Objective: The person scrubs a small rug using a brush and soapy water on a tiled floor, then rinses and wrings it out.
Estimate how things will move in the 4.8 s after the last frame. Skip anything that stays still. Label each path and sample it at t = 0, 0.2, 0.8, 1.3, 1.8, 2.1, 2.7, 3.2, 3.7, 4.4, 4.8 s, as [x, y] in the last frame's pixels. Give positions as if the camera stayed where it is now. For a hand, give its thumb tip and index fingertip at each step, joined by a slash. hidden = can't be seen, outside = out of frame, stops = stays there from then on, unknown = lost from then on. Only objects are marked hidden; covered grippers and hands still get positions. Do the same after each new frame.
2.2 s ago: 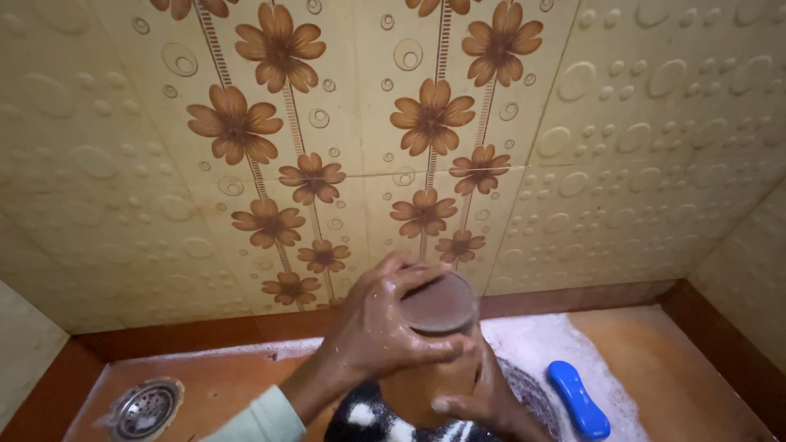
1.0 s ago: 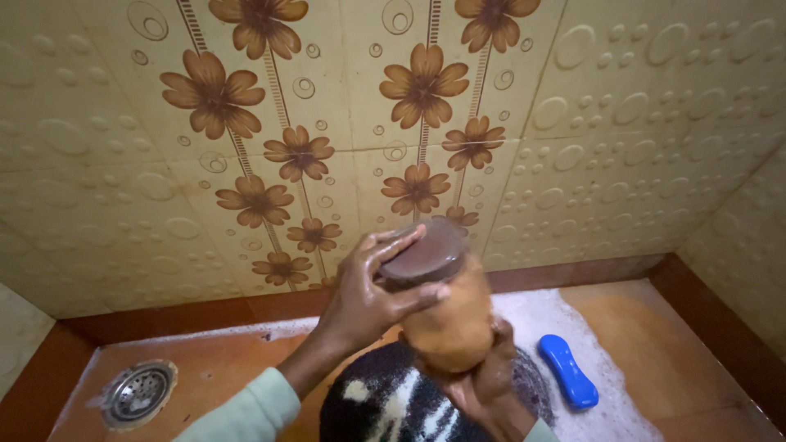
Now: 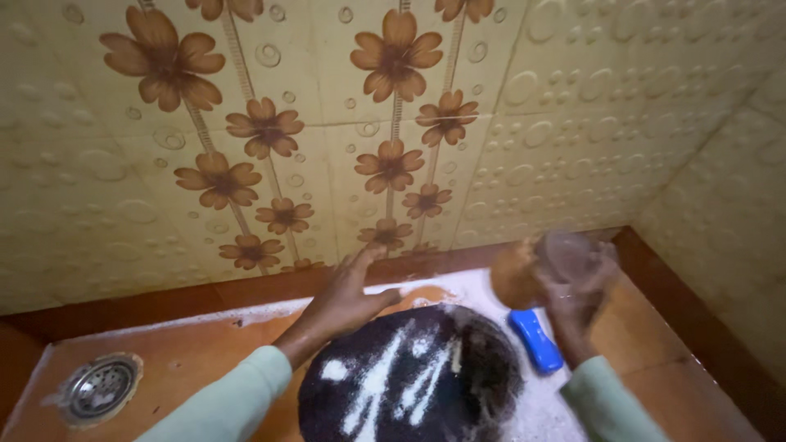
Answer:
brown lidded detergent jar: [543, 270] [649, 292] [675, 371] [609, 380] stops
blue scrub brush: [536, 340] [536, 340] [536, 340] [528, 330] [499, 337] [527, 327] [413, 378] [346, 429] [406, 373] [409, 342] [364, 332]
left hand: [403, 294]/[382, 244] [375, 319]/[362, 284] [369, 352]/[358, 313] [345, 398]/[341, 358] [321, 414]/[311, 388] [322, 409]/[306, 395] [320, 425]/[304, 424] [317, 422]/[305, 428] [322, 422]/[306, 422] [328, 423]/[313, 424] [322, 419]/[313, 423]
right hand: [539, 259]/[611, 241] [615, 261]/[691, 249] [587, 282]/[630, 259] [524, 344]/[535, 317] [503, 358]/[530, 326] [527, 346]/[543, 317] [430, 415]/[422, 388] outside/[334, 435] [407, 397]/[422, 371] [417, 373]/[413, 343] [371, 359]/[369, 327]

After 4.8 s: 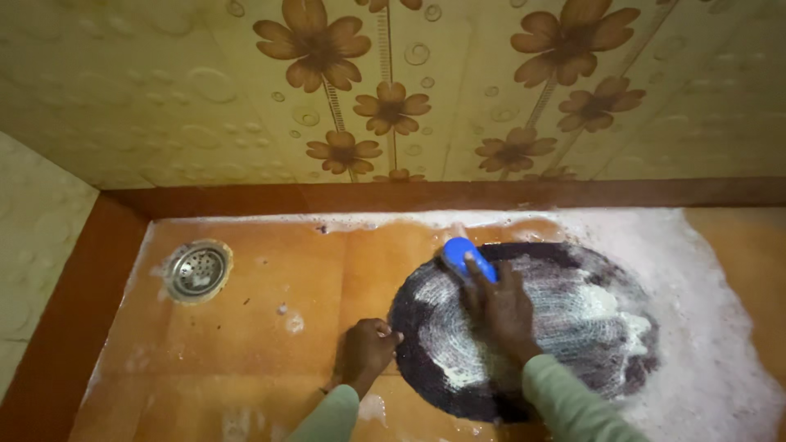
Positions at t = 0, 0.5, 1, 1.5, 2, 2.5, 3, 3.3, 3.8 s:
blue scrub brush: [470, 263] [481, 292] [494, 320] [458, 385] [408, 342] [510, 326] [559, 357] [448, 377] [559, 338]
oval braided rug: [523, 329] [520, 331] [515, 327] [513, 326] [513, 324] [515, 322] [509, 316] [499, 311] [503, 315]
left hand: [400, 337]/[390, 338] [398, 339]/[388, 339] [393, 335]/[384, 341] [389, 327]/[387, 327] [386, 345]/[390, 344] [397, 346]/[393, 351] [397, 345]/[391, 355] [413, 360]/[409, 359] [417, 359]/[406, 358]
right hand: [463, 289]/[464, 254] [477, 319]/[477, 289] [494, 347]/[493, 314] [463, 421]/[450, 383] [409, 385]/[401, 341] [506, 339]/[510, 346] [536, 389]/[549, 349] [450, 411]/[437, 376] [561, 362]/[555, 355]

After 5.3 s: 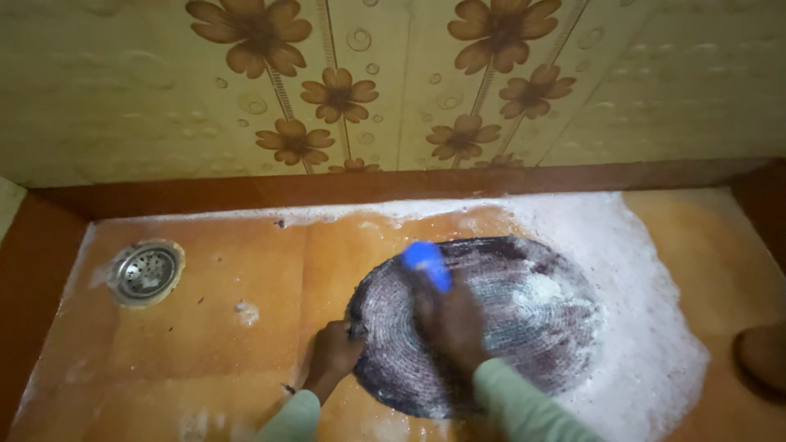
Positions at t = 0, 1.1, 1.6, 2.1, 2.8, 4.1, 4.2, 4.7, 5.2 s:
blue scrub brush: [429, 268] [492, 240] [510, 255] [420, 309] [472, 272] [381, 337] [390, 362] [369, 338] [385, 342]
left hand: [365, 338]/[354, 331] [363, 334]/[347, 335] [362, 333]/[345, 328] [361, 337]/[345, 336] [362, 336]/[344, 326] [346, 336]/[346, 338] [342, 333]/[348, 334] [336, 306]/[343, 308] [345, 308]/[343, 317]
right hand: [419, 301]/[430, 274] [481, 255]/[496, 232] [497, 283]/[508, 252] [423, 332]/[431, 324] [472, 291]/[485, 284] [386, 375]/[382, 336] [399, 393]/[390, 356] [374, 371]/[365, 332] [402, 378]/[385, 343]

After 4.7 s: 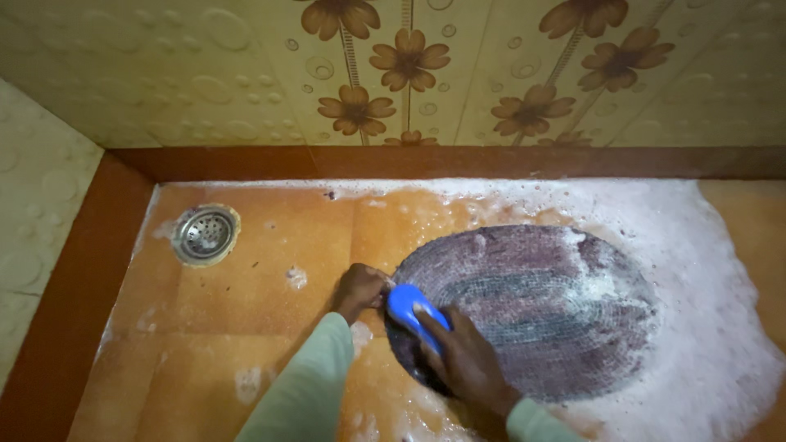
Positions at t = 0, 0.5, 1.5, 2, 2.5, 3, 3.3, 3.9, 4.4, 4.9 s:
blue scrub brush: [419, 314] [436, 320] [560, 261] [590, 279] [501, 343] [476, 334] [499, 335] [503, 328] [637, 302] [616, 279]
oval braided rug: [521, 312] [515, 311] [508, 327] [508, 319] [506, 311] [507, 308] [507, 311] [516, 299] stops
left hand: [381, 280]/[387, 283] [391, 283]/[388, 292] [391, 322]/[376, 316] [393, 315]/[381, 308] [396, 327]/[386, 326] [408, 340]/[396, 342] [407, 342]/[396, 343] [415, 333]/[403, 335] [414, 337]/[403, 337] [410, 326]/[398, 329]
right hand: [422, 347]/[416, 309] [451, 358]/[436, 321] [543, 290]/[558, 260] [581, 308]/[592, 284] [503, 367]/[514, 334] [481, 363]/[484, 334] [500, 369]/[501, 332] [506, 365]/[509, 333] [616, 324]/[637, 298] [596, 311]/[621, 279]

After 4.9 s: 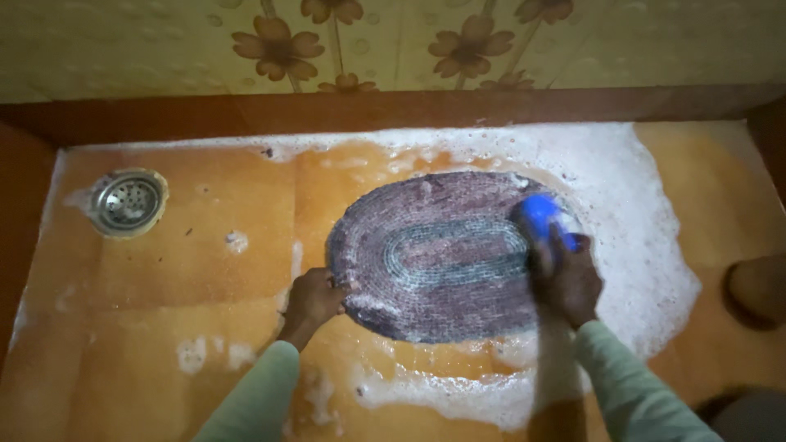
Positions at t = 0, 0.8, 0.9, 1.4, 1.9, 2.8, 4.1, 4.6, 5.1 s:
blue scrub brush: [548, 223] [603, 254] [542, 258] [567, 214] [511, 206] [518, 175] [433, 191] [466, 198] [542, 193]
left hand: [355, 286]/[343, 290] [354, 293]/[343, 296] [355, 296]/[343, 299] [364, 297]/[355, 300] [351, 262]/[340, 249] [354, 241]/[337, 235] [351, 241]/[334, 236] stops
right hand: [530, 255]/[552, 223] [584, 270]/[608, 247] [532, 281]/[550, 257] [551, 232]/[567, 206] [502, 242]/[506, 217] [501, 190]/[528, 172] [441, 205]/[451, 188] [452, 217]/[478, 191] [536, 200]/[557, 186]

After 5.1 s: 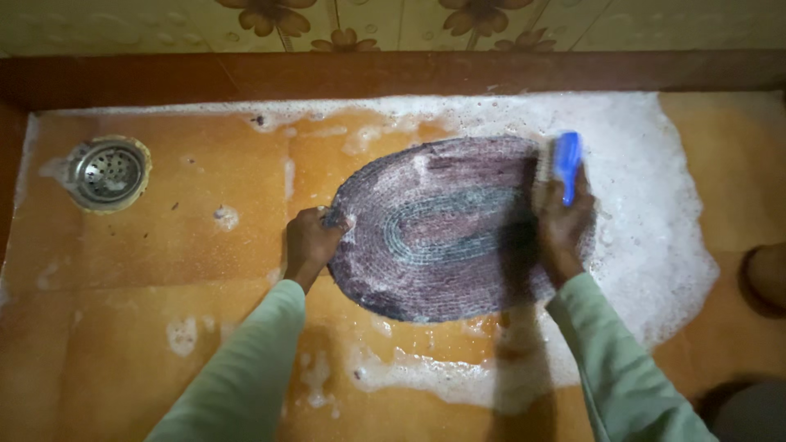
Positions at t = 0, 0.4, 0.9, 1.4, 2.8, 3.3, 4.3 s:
blue scrub brush: [562, 169] [473, 205] [617, 206] [447, 249] [535, 254] [474, 289] [393, 233]
oval braided rug: [459, 227] [451, 229] [456, 224] [448, 231] [429, 230] [387, 234] [412, 259]
left hand: [352, 222]/[334, 216] [348, 222]/[334, 215] [335, 253]/[325, 249] [338, 257]/[325, 261] [323, 154]/[320, 158] [362, 210]/[342, 175] [342, 263]/[328, 255]
right hand: [557, 177]/[580, 162] [454, 232]/[475, 197] [586, 222]/[618, 196] [443, 281]/[450, 241] [514, 279]/[546, 243] [480, 316]/[495, 279] [405, 269]/[399, 232]

